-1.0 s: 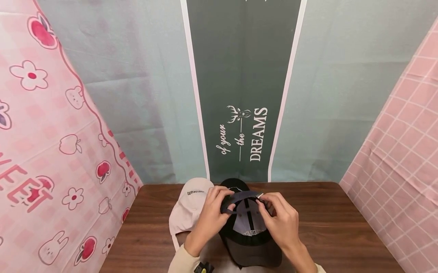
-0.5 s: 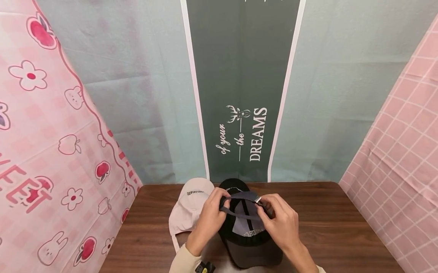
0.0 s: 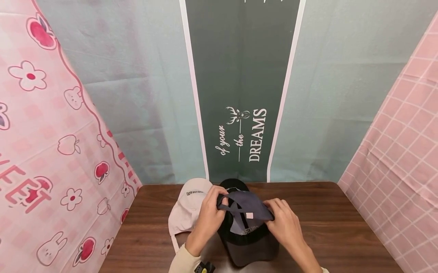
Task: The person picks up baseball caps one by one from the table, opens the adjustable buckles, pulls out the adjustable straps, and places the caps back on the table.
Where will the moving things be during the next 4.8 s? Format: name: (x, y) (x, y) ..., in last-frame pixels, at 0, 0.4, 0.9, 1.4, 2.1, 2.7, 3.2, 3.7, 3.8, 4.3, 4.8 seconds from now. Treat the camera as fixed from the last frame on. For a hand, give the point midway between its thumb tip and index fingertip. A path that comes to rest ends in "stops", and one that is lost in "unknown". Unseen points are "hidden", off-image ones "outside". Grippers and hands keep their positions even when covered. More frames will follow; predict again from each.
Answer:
navy blue baseball cap: (248, 223) (248, 220) (251, 214) (257, 206) (267, 203) (275, 207) (279, 211) (282, 215) stops
left hand: (231, 199) (231, 197) (235, 198) (241, 204) (245, 213) (253, 217) (258, 218) (262, 220) (262, 220) (264, 221) (268, 232)
right hand: (270, 213) (273, 215) (282, 212) (289, 207) (302, 204) (303, 207) (309, 214) (315, 219) (314, 220) (314, 226) (314, 230)

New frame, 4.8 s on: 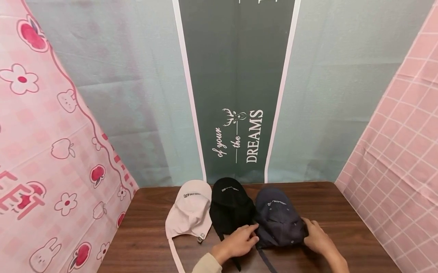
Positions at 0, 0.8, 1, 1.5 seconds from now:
navy blue baseball cap: (279, 219) (276, 212) stops
left hand: (265, 234) (268, 238) (269, 249) (274, 263)
right hand: (311, 232) (303, 221) stops

